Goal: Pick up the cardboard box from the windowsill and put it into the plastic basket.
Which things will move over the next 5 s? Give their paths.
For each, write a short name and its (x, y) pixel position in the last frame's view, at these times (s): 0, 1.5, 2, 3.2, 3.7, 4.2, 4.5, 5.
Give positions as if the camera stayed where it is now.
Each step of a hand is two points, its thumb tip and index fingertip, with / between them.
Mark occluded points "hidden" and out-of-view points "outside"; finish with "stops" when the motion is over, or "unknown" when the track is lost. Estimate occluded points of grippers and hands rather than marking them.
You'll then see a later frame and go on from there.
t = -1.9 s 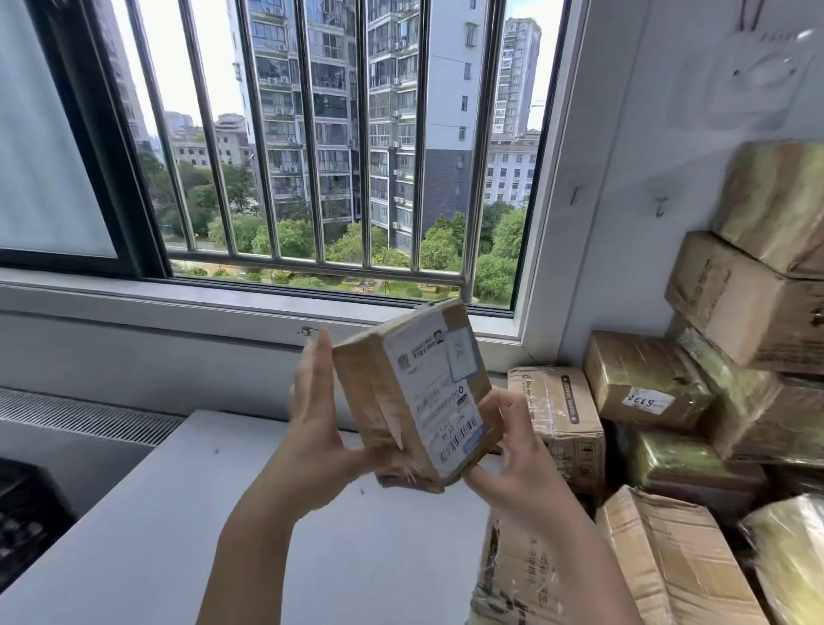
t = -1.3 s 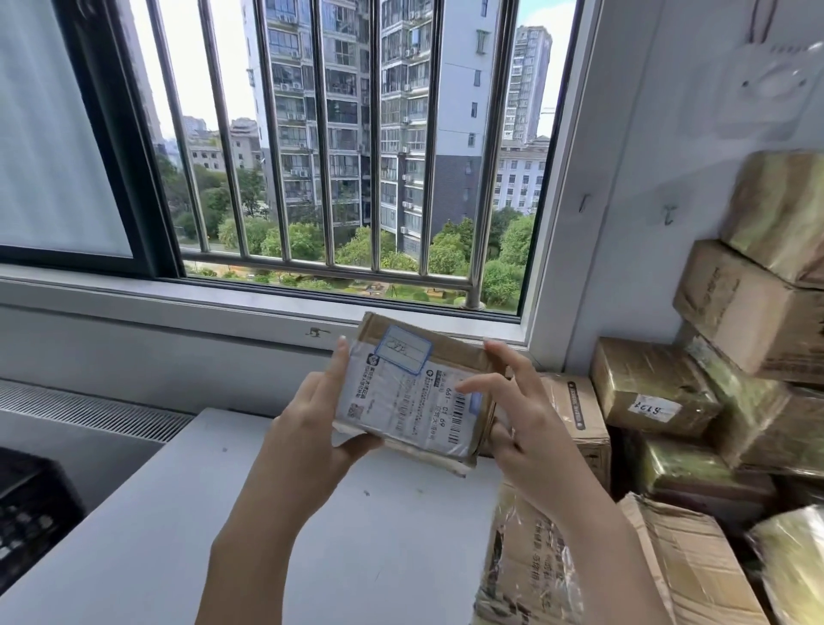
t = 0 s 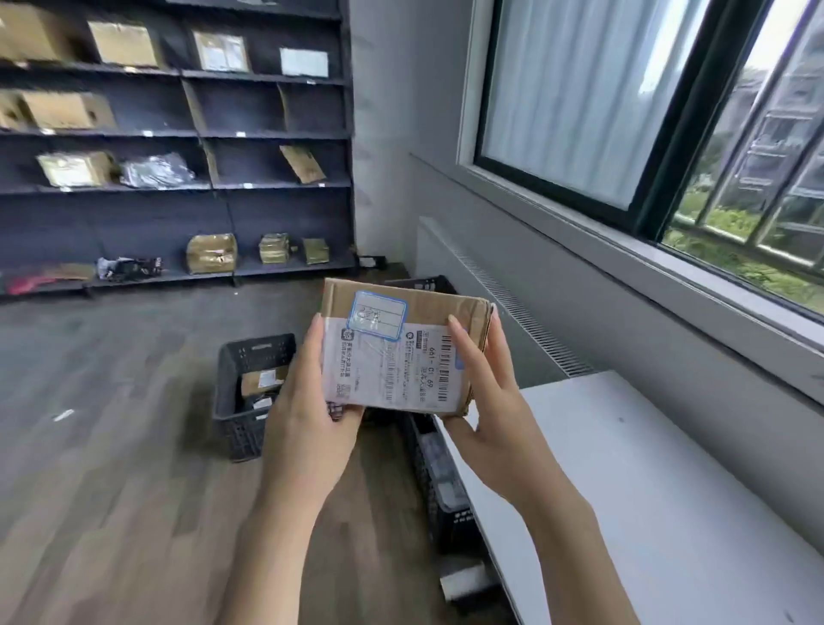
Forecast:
small cardboard box with blue sticker: (404, 348) (303, 230) (309, 236) (337, 396) (337, 403) stops
left hand: (360, 402)/(317, 313) (297, 256)/(276, 230) (305, 254)/(295, 238) (332, 405)/(326, 393) (334, 412)/(326, 396) (330, 412)/(326, 392) (328, 406)/(330, 392) (323, 406)/(330, 395)
right hand: (452, 410)/(444, 316) (328, 251)/(317, 215) (318, 252)/(322, 225) (347, 400)/(353, 383) (347, 405)/(355, 389) (348, 406)/(349, 390) stops

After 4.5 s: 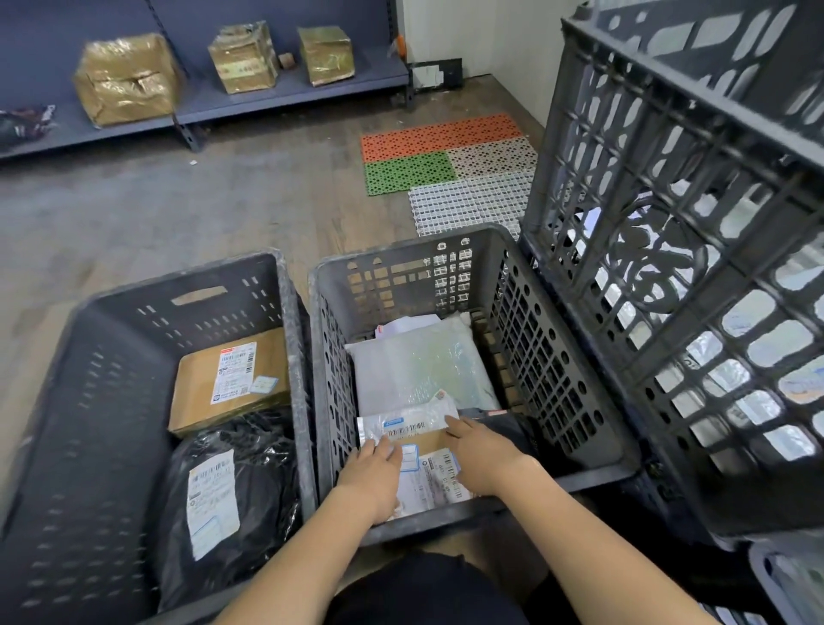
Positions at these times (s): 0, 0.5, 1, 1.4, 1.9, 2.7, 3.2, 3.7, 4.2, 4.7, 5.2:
small cardboard box with blue sticker: (425, 477) (422, 473) (418, 453) (418, 453) hidden hidden hidden hidden hidden hidden hidden
left hand: (396, 493)/(396, 433) (382, 492)/(398, 438) (345, 420)/(350, 341) unknown
right hand: (463, 460)/(439, 424) (466, 467)/(440, 430) (516, 385)/(489, 316) unknown

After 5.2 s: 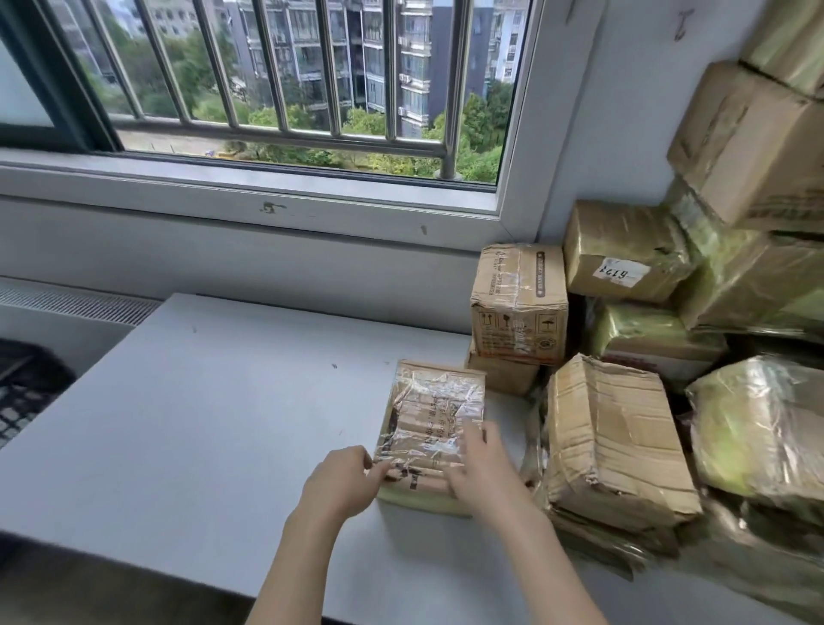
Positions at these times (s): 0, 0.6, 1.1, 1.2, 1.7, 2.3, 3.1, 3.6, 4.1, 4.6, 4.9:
yellow-taped cardboard box with red sticker: (433, 432) (419, 410) (377, 351) (373, 345) (377, 342) (392, 284) (359, 317) (369, 312) (378, 294) (368, 258) (362, 260)
left hand: (388, 456)/(371, 469) (376, 467)/(351, 473) (263, 330)/(316, 349) (261, 338)/(304, 360) (319, 388)/(327, 354) (317, 381)/(299, 323) (239, 305)/(263, 292) (327, 268)/(338, 260) (345, 266)/(318, 170) (364, 346)/(307, 260) (351, 330)/(312, 262)
right hand: (443, 464)/(464, 412) (443, 451)/(461, 420) (442, 406)/(456, 400) (451, 412)/(452, 404) (480, 374)/(461, 351) (480, 332)/(447, 346) (474, 327)/(470, 315) (439, 316)/(448, 210) (447, 305)/(445, 257) (460, 308)/(454, 265) (445, 310)/(436, 270)

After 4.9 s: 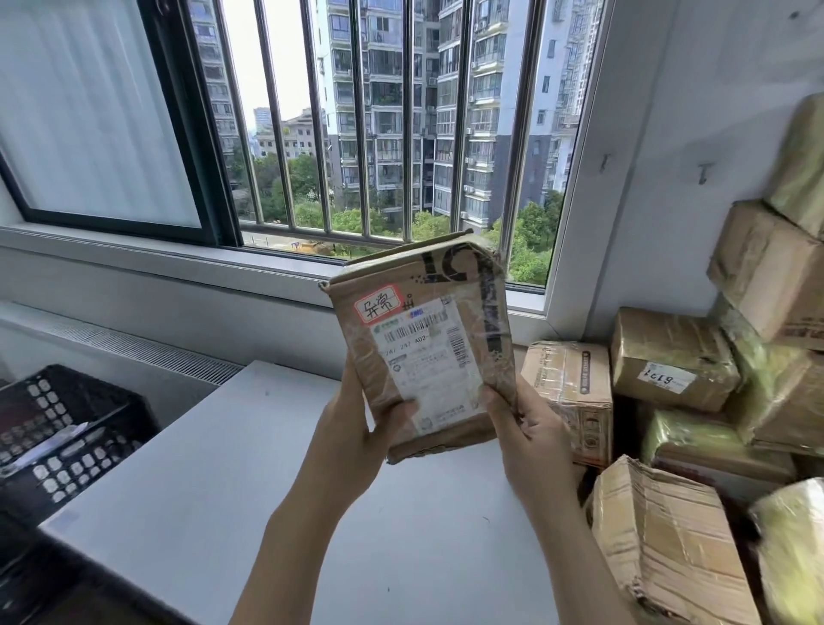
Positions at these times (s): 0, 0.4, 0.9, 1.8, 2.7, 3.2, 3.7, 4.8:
yellow-taped cardboard box with red sticker: (422, 345) (309, 306) outside outside outside outside outside outside
left hand: (409, 401)/(385, 344) (283, 339)/(235, 303) outside outside outside outside outside outside
right hand: (487, 392)/(481, 359) (329, 418)/(374, 320) outside/(11, 306) outside outside outside outside outside

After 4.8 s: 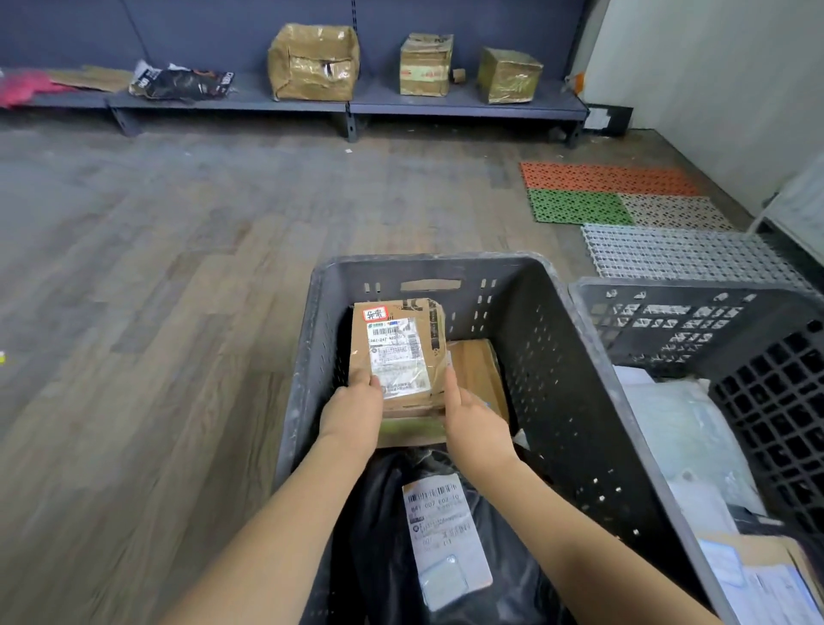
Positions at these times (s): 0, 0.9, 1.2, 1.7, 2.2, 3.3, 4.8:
left hand: (351, 418)/(369, 375) (380, 434)/(384, 369) (383, 452)/(384, 380) (371, 10)/(375, 15) unknown
right hand: (461, 425)/(454, 357) (428, 421)/(418, 362) (452, 428)/(434, 372) (587, 88)/outside unknown

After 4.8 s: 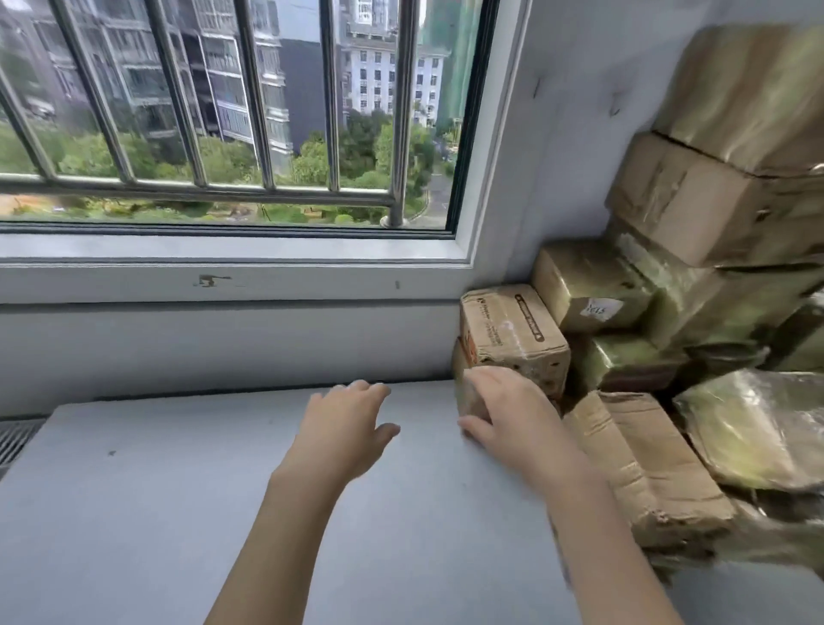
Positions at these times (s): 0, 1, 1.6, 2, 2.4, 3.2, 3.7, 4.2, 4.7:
printed cardboard box with orange side: (514, 339) (490, 344) (407, 269) (404, 279) (394, 266) (388, 275) (413, 255) (368, 269) (383, 243)
left hand: (402, 411)/(394, 375) (498, 372)/(479, 318) (392, 357)/(371, 283) (374, 364)/(357, 263) (363, 274)/(268, 200) (353, 328)/(358, 319) (360, 371)/(352, 322) (377, 360)/(306, 301) (418, 358)/(311, 247)
right hand: (454, 410)/(458, 358) (537, 364)/(552, 311) (476, 303)/(507, 240) (437, 292)/(448, 263) (429, 335)/(453, 280) (443, 358)/(447, 282) (438, 362)/(448, 320) (435, 354)/(458, 278) (456, 334)/(450, 297)

